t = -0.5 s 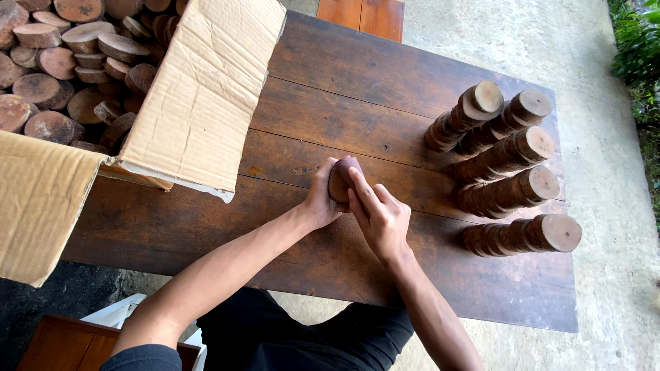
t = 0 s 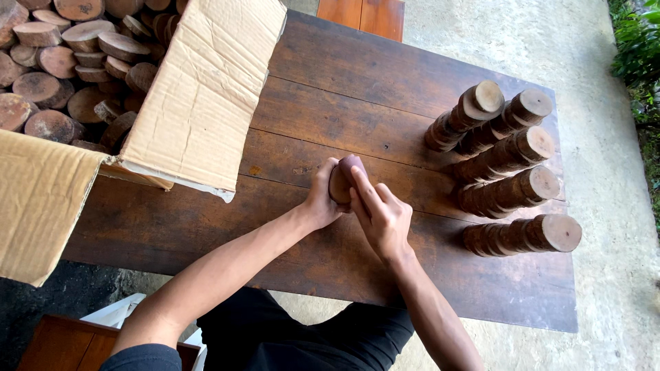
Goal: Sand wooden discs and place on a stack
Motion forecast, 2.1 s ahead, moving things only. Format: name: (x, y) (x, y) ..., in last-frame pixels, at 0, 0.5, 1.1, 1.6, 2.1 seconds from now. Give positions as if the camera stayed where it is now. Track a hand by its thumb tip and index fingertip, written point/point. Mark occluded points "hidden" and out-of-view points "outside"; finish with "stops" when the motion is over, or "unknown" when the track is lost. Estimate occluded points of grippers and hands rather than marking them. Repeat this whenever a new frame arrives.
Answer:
maroon sandpaper piece: (352, 167) (349, 170) (329, 183) (329, 183) (343, 174)
right hand: (354, 191)/(351, 172) (351, 194)/(347, 175) (340, 205)/(333, 188) (340, 205)/(334, 187) (347, 194)/(343, 177)

